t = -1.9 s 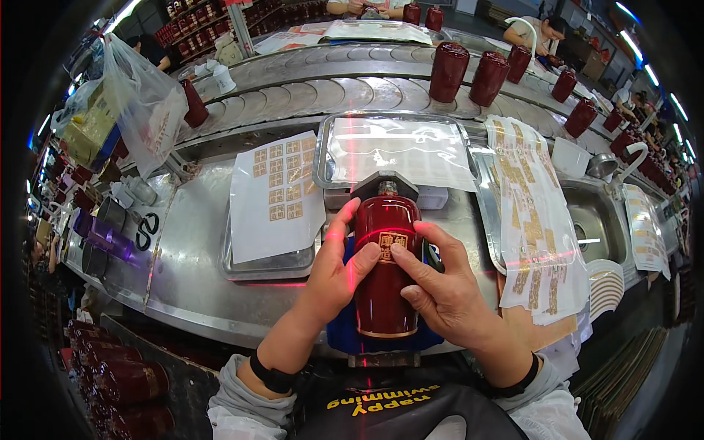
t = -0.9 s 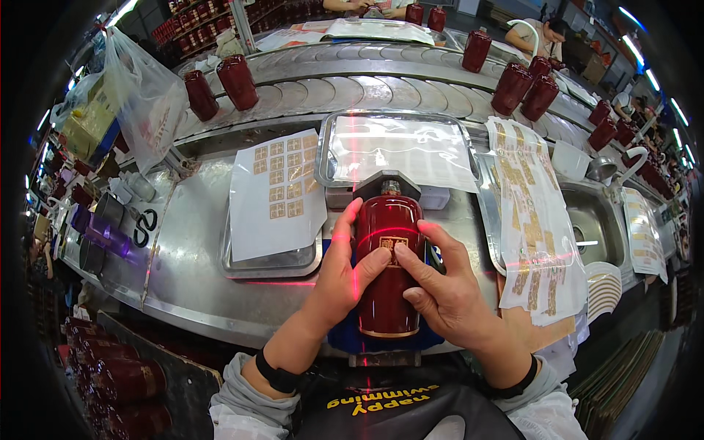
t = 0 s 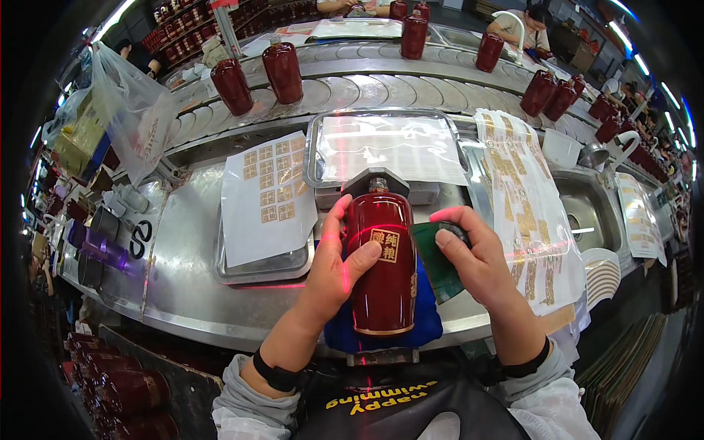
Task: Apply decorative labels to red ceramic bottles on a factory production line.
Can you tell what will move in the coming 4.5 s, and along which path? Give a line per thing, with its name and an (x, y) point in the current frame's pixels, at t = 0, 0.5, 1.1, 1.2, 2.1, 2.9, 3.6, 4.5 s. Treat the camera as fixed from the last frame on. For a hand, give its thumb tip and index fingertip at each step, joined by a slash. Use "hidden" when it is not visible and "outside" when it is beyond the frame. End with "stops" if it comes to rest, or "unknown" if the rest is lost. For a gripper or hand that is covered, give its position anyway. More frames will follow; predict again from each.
square gold label: (385, 245) (381, 246) (382, 246) (386, 247) (385, 247) (444, 215) hidden (388, 244)
left hand: (379, 244)/(354, 200) (376, 247)/(350, 200) (360, 231)/(366, 188) (367, 233)/(393, 192) (365, 242)/(387, 200) (366, 245)/(364, 219) (356, 260)/(346, 222) (375, 236)/(353, 204)
right hand: (440, 236)/(435, 216) (430, 243)/(422, 233) (430, 236)/(423, 225) (434, 237)/(427, 224) (420, 236)/(412, 221) (444, 213)/(450, 207) (482, 156)/(486, 154) (414, 243)/(413, 221)

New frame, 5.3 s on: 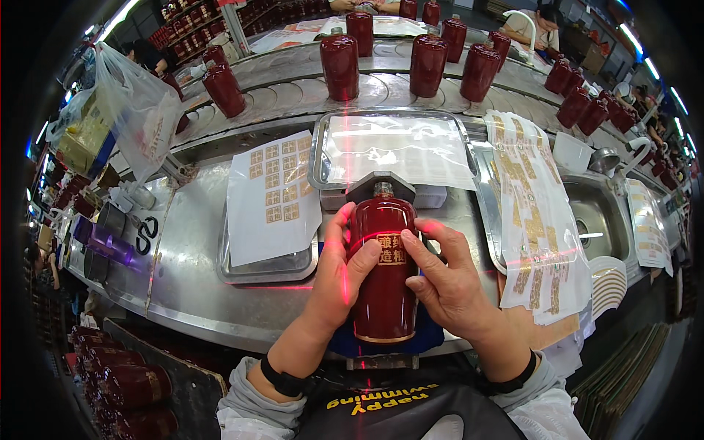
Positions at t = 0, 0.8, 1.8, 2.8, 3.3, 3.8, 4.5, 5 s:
red ceramic bottle: (384, 269) (384, 268) (385, 272) (381, 273) (382, 270) (382, 270) (372, 262) outside
green scraper: hidden hidden (409, 215) (409, 215) (426, 198) (395, 301) hidden hidden
square gold label: (391, 250) (390, 248) (391, 246) (392, 247) (390, 247) (390, 247) (361, 287) outside
left hand: (375, 244)/(358, 206) (375, 242)/(362, 204) (384, 244)/(369, 202) (341, 243)/(347, 211) (359, 284)/(345, 223) (328, 251)/(330, 219) (323, 224)/(341, 234) (170, 377)/(190, 345)
right hand: (408, 279)/(404, 235) (406, 281)/(401, 238) (410, 228)/(407, 200) (398, 216)/(395, 200) (418, 211)/(424, 196) (388, 285)/(393, 270) (493, 59)/(491, 39) unknown

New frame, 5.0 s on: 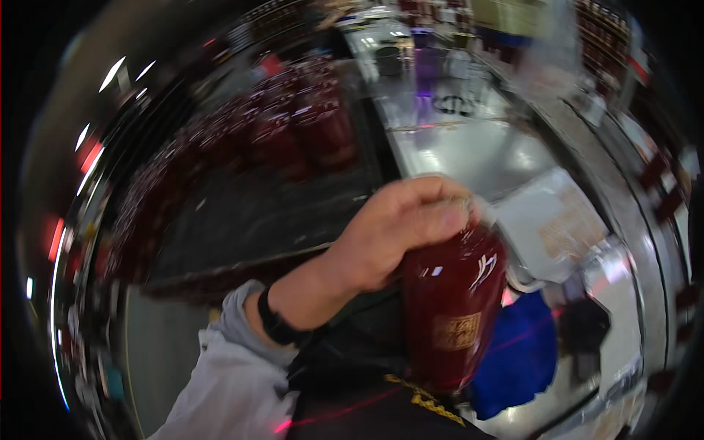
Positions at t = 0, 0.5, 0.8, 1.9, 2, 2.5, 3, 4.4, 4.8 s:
red ceramic bottle: (451, 302) (165, 214) (141, 266) (112, 258) hidden hidden hidden hidden hidden
red ceramic bottle: hidden hidden hidden (587, 385) (543, 405) (537, 355) (541, 349) stops
square gold label: (456, 331) (169, 202) (140, 254) hidden hidden hidden hidden hidden hidden
metal tray of gold labels: (613, 310) (613, 310) (613, 310) (613, 310) (613, 310) (613, 310) (613, 310) (597, 312) (601, 303)
white backing sheet: (614, 314) (614, 314) (614, 314) (614, 314) (614, 314) (614, 314) (614, 314) (599, 316) (600, 310)
left hand: (453, 210)/(472, 217) (135, 197)/(139, 196) (118, 250)/(118, 256) (446, 362)/(512, 264) (490, 415)/(579, 340) (568, 350)/(570, 352) (567, 323)/(572, 307) (565, 305)/(561, 313) unknown

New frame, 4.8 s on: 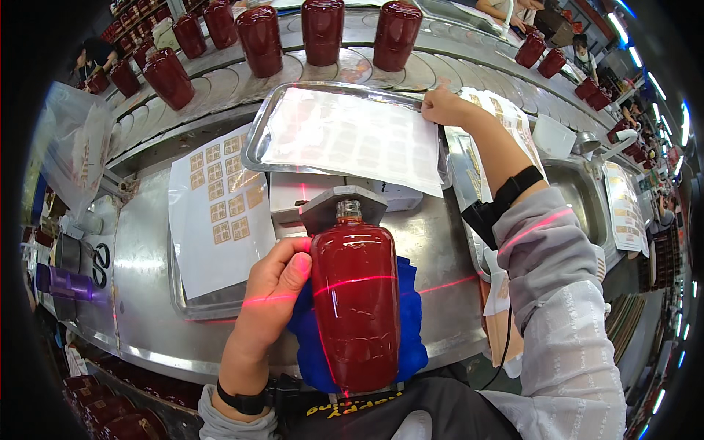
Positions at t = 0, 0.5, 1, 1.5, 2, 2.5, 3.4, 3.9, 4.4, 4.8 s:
green scraper: hidden hidden (437, 123) (492, 169) (525, 201) (572, 358) (477, 312) (483, 313) (405, 265) (402, 258)
white backing sheet: (354, 137) (354, 132) (388, 162) (370, 138) (452, 133) (603, 319) hidden hidden hidden hidden
gold two-character decal: hidden (392, 118) (381, 144) (387, 119) (405, 69) (315, 208) (428, 355) (423, 328) (362, 291) (359, 290)
right hand: (425, 111)/(425, 111) (425, 101)/(426, 96) (411, 131)/(424, 125) (424, 137)/(422, 120) (531, 135)/(515, 126) (582, 348)/(582, 344) (447, 356)/(459, 347) (433, 323)/(438, 304) (361, 273)/(371, 256) (357, 270)/(371, 252)

